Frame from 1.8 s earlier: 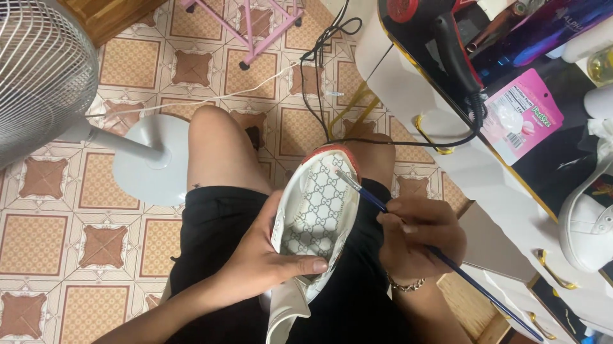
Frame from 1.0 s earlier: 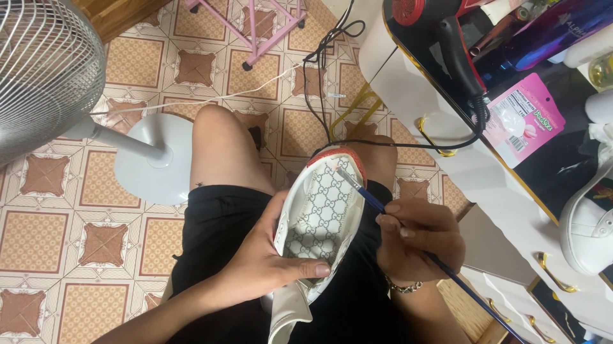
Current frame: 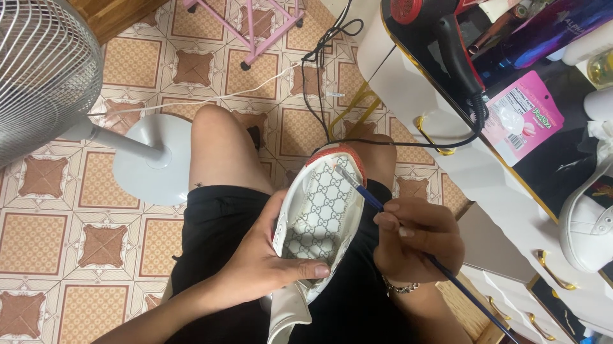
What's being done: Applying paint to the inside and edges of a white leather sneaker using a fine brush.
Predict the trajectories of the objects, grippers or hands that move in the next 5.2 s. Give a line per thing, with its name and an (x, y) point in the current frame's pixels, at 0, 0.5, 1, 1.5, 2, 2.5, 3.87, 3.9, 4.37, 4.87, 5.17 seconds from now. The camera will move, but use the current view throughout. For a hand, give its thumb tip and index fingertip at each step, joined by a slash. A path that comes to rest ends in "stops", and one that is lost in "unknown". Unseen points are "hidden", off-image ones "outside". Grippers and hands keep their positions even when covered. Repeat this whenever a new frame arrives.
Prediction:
white sneaker with red heel tab: (316, 229) (316, 229) (317, 229) (316, 230) (318, 228) (317, 229) (284, 199) (278, 195) (238, 163) (261, 178) (285, 196)
blue-handled paintbrush: (428, 255) (428, 256) (426, 260) (423, 258) (428, 256) (423, 258) (431, 240) (424, 239) (321, 216) (343, 203) (377, 185)
left hand: (326, 270)/(314, 194) (326, 271)/(314, 194) (326, 271)/(315, 196) (326, 272)/(316, 196) (327, 271)/(316, 194) (326, 271)/(314, 193) (302, 229)/(279, 165) (297, 223)/(274, 160) (269, 205)/(215, 140) (84, 207)/(184, 133) (126, 151)/(230, 162)
right hand: (380, 215)/(412, 225) (391, 214)/(421, 227) (387, 222)/(419, 235) (386, 217)/(417, 230) (395, 216)/(421, 231) (389, 220)/(418, 234) (418, 219)/(428, 213) (414, 219)/(420, 209) (293, 203)/(297, 159) (313, 197)/(311, 144) (349, 201)/(332, 139)

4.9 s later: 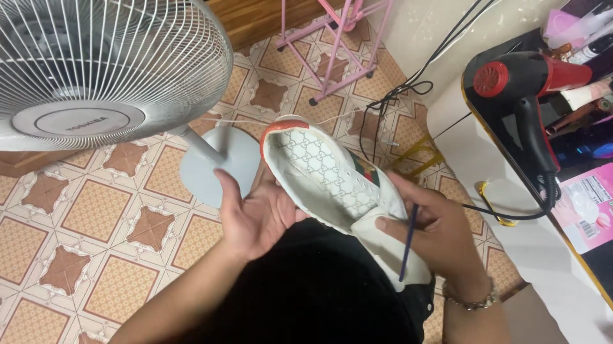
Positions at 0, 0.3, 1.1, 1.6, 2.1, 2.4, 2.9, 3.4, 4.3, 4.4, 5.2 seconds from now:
white sneaker with red heel tab: (343, 196) (359, 217) (338, 137) (383, 133) (390, 140) (397, 145) (395, 144) (396, 151) (398, 153) (396, 151) (399, 155)
blue-handled paintbrush: (409, 239) (455, 228) (453, 262) (452, 285) (432, 276) (453, 281) (445, 283) (449, 284) (473, 274) (475, 275) (474, 290)
left hand: (216, 179)/(285, 141) (239, 144)/(309, 176) (250, 154)/(296, 139) (291, 148)/(308, 154) (306, 152)/(338, 158) (314, 157)/(339, 166) (313, 155)/(344, 163) (316, 159)/(344, 167) (319, 164)/(344, 170) stops
right hand: (382, 226)/(389, 178) (422, 237)/(420, 178) unknown

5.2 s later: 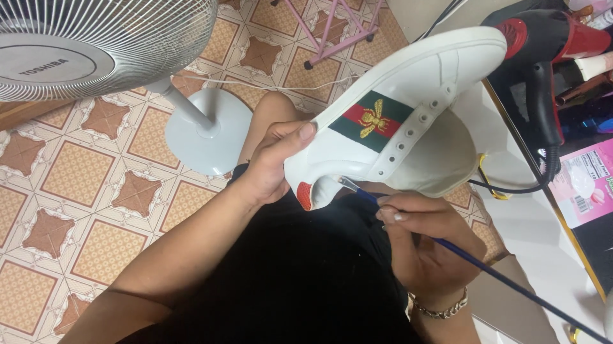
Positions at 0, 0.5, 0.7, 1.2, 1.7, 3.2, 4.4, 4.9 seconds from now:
white sneaker with red heel tab: (395, 118) (336, 94) (326, 121) (335, 141) (381, 119) (419, 133) (413, 137) (410, 151)
blue-handled paintbrush: (465, 255) outside outside outside (503, 272) (439, 259) (449, 265) (432, 268)
left hand: (308, 127)/(336, 138) (284, 97)/(312, 96) (282, 114)/(306, 121) (293, 128)/(316, 139) (318, 116)/(353, 126) (332, 135)/(354, 147) (327, 136)/(351, 148) (323, 142)/(346, 153)
right hand: (381, 210)/(400, 214) (587, 263)/(599, 284) outside outside (518, 315)/(521, 329) (373, 214)/(392, 217) (387, 230)/(410, 234) (372, 235)/(391, 239)

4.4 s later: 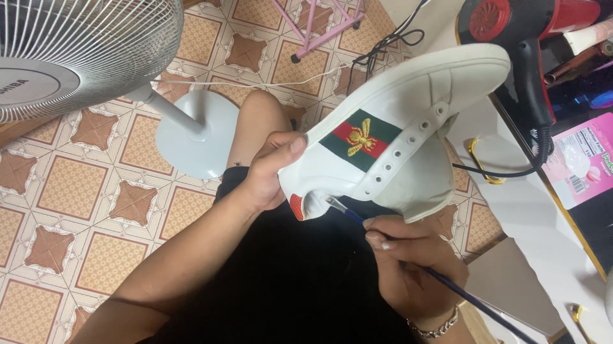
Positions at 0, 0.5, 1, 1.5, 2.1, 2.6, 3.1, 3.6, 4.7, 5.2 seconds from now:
white sneaker with red heel tab: (388, 137) (387, 151) (382, 137) (381, 143) (378, 144) (377, 144) (367, 132) (372, 145) stops
blue-handled paintbrush: (428, 270) (413, 275) (417, 271) (412, 270) (430, 269) (414, 266) (418, 262) (406, 264) (407, 249) (422, 266)
left hand: (300, 144)/(327, 152) (297, 150)/(323, 158) (292, 148)/(322, 155) (291, 147)/(318, 158) (290, 150)/(318, 157) (289, 152)/(316, 160) (281, 148)/(316, 152) (287, 152)/(318, 156) (289, 152)/(321, 152) (292, 154)/(324, 152)
right hand: (366, 238)/(388, 240) (352, 243)/(370, 247) (342, 235)/(360, 234) (346, 232)/(363, 232) (352, 236)/(371, 234) (343, 234)/(360, 232) (337, 226)/(352, 226) (338, 229)/(351, 228) (334, 216)/(348, 217) (352, 227)/(368, 229)

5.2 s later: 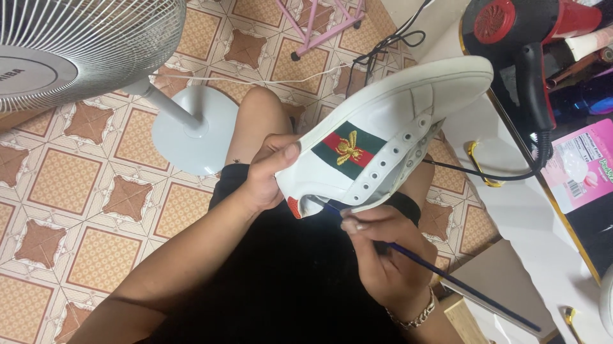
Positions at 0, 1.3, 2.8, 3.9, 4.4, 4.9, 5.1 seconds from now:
white sneaker with red heel tab: (375, 139) (356, 125) (333, 117) hidden (207, 128) (268, 164) (299, 192)
blue-handled paintbrush: (421, 262) (431, 256) (489, 249) outside outside (536, 228) (468, 212)
left hand: (294, 148)/(325, 147) (294, 135)/(323, 140) (270, 133)/(304, 131) unknown
right hand: (352, 222)/(368, 224) (363, 207)/(380, 214) (469, 229)/(489, 240) (608, 196)/outside outside unknown

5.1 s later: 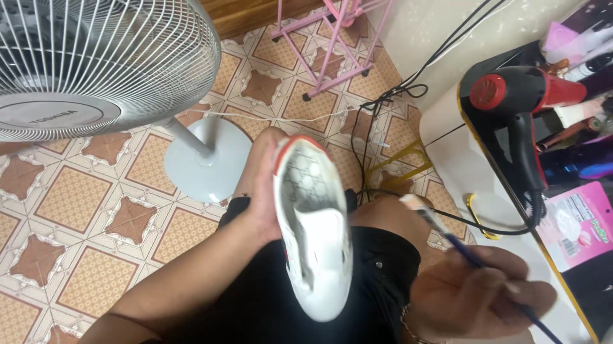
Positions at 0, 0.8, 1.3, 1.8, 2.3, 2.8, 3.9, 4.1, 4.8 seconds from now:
white sneaker with red heel tab: (313, 227) (340, 267) (340, 269) (342, 270) (343, 269) (343, 270) (338, 238) (337, 238) (343, 235)
blue-handled paintbrush: (479, 265) (459, 286) (465, 287) (467, 294) (465, 296) (467, 298) (464, 314) (465, 320) (482, 326)
left hand: (260, 135)/(320, 151) (306, 152)/(365, 186) (307, 153)/(369, 189) (308, 154)/(372, 193) (309, 154)/(375, 195) (306, 155)/(375, 194) (292, 163)/(342, 177) stops
right hand: (507, 263)/(514, 275) (437, 254)/(457, 267) (444, 255)/(470, 269) (451, 258)/(472, 274) (447, 265)/(476, 281) (455, 271)/(455, 283) (455, 287)/(483, 293) (455, 284)/(486, 309) (462, 295)/(493, 320)

